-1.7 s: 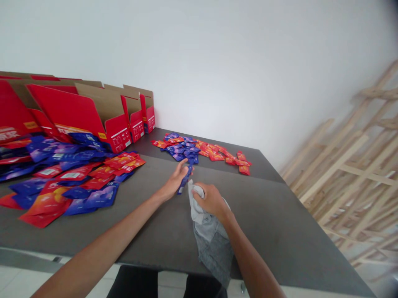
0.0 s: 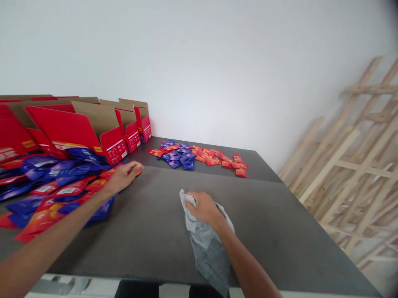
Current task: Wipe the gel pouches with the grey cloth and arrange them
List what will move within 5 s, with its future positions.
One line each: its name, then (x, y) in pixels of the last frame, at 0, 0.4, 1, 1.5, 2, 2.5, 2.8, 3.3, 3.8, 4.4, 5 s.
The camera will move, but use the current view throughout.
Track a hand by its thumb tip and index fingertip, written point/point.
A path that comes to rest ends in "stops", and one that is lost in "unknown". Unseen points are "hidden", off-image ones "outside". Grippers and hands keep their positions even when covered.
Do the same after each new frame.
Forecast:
blue gel pouch: (175, 165) (175, 165) (175, 165) (175, 165) (178, 168) (186, 188) (188, 189) (190, 196) stops
left hand: (141, 167)/(142, 169) (174, 163)/(169, 167) (183, 161)/(170, 159) (181, 159)/(176, 159) (176, 169)/(181, 166) (183, 178)/(195, 181) (184, 178)/(198, 182) (192, 185)/(204, 187) stops
right hand: (187, 202)/(186, 200) (186, 201)/(186, 199) (187, 200)/(187, 198) (187, 200)/(187, 199) (190, 194)/(189, 193) (193, 191)/(191, 186) (189, 201)/(187, 200) (196, 192)/(194, 188) (198, 189)/(197, 184) stops

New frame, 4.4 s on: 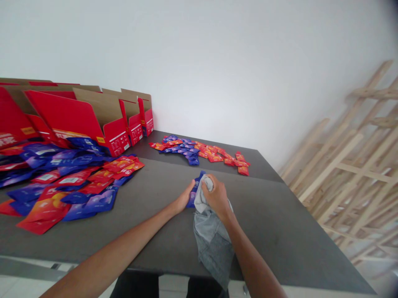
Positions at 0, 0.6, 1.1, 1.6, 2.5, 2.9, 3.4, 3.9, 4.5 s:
blue gel pouch: (195, 190) (194, 190) (187, 182) (187, 184) (195, 187) stops
left hand: (196, 180)/(207, 182) (195, 179)/(205, 181) (187, 170)/(195, 172) (195, 177)/(195, 177) (192, 177)/(203, 177) stops
right hand: (202, 183)/(201, 179) (201, 184)/(200, 180) (194, 192)/(192, 186) (193, 194)/(191, 190) (195, 193)/(194, 190) (192, 199)/(190, 196) stops

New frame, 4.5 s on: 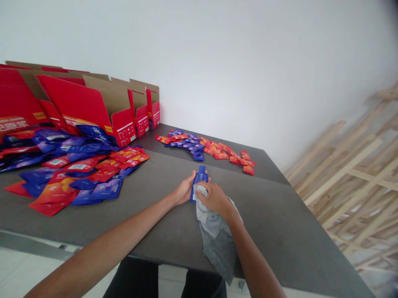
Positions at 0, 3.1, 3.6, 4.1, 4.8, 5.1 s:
blue gel pouch: (199, 183) (85, 127) stops
blue gel pouch: hidden hidden (191, 162) (200, 181) (199, 181) (201, 186)
left hand: (196, 171)/(208, 173) (199, 149)/(197, 151) (189, 163)/(193, 161) (201, 172)/(211, 175) (196, 169)/(210, 172) (203, 175)/(216, 180)
right hand: (197, 192)/(195, 189) (195, 195)/(193, 194) (209, 177)/(207, 174) (203, 184)/(200, 181) (199, 189)/(196, 186) (207, 179)/(207, 175)

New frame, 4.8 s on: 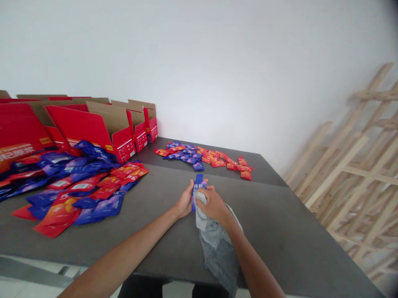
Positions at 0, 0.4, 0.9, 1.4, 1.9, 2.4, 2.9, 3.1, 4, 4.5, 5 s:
blue gel pouch: (198, 191) (200, 196) (197, 186) (195, 186) (188, 188) (193, 192) (198, 197) (198, 196) (198, 183) (194, 181) (121, 161)
left hand: (194, 180)/(207, 181) (201, 184)/(214, 188) (193, 178)/(205, 177) (190, 177)/(203, 176) (185, 177)/(191, 177) (201, 186)/(201, 181) (203, 185)/(211, 187) (201, 184)/(209, 183) (196, 180)/(206, 179) (195, 176)/(198, 170) (127, 164)/(123, 155)
right hand: (198, 199)/(195, 196) (205, 188)/(205, 184) (197, 199)/(194, 196) unknown

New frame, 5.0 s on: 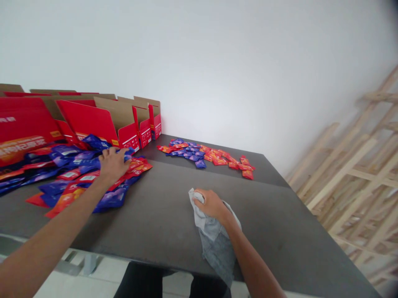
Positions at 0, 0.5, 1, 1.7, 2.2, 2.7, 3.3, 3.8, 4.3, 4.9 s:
blue gel pouch: (126, 155) (124, 164) (117, 169) stops
blue gel pouch: (200, 165) (200, 165) (200, 165) (199, 162) (199, 179) (201, 179) (204, 188) (201, 183) (196, 178) (198, 186)
left hand: (131, 159)/(128, 150) (123, 167)/(121, 159) (160, 172)/(164, 167) (205, 167)/(206, 165) (194, 187)/(201, 178) (198, 183)/(201, 176) (200, 187)/(208, 180) (197, 183)/(204, 176) (196, 178)/(195, 172) (198, 179)/(201, 180)
right hand: (195, 200)/(191, 196) (194, 200)/(191, 197) (194, 200)/(191, 198) (193, 200)/(192, 199) (204, 188)/(203, 184) (207, 184)/(206, 179) (210, 182)/(209, 180) (203, 188)/(201, 185) (198, 194)/(196, 191) (198, 195)/(196, 192)

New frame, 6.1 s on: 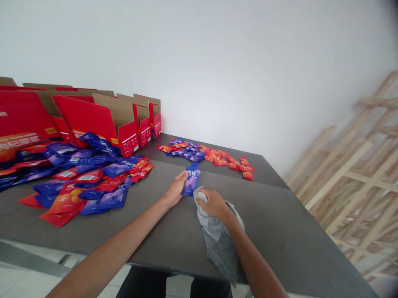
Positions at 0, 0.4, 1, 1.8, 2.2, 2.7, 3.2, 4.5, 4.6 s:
blue gel pouch: (192, 180) (104, 149) hidden hidden hidden hidden hidden hidden hidden
red gel pouch: (220, 162) (220, 162) (220, 162) (220, 162) (221, 164) (210, 166) hidden (198, 176) (199, 179)
left hand: (189, 171)/(191, 173) (90, 147)/(95, 144) unknown
right hand: (198, 199)/(194, 196) (198, 199)/(195, 196) (198, 199)/(194, 195) (196, 200)/(195, 196) (195, 202)/(194, 197) (210, 184)/(209, 180) (200, 197)/(195, 194) (201, 194)/(198, 190) (206, 188)/(204, 184)

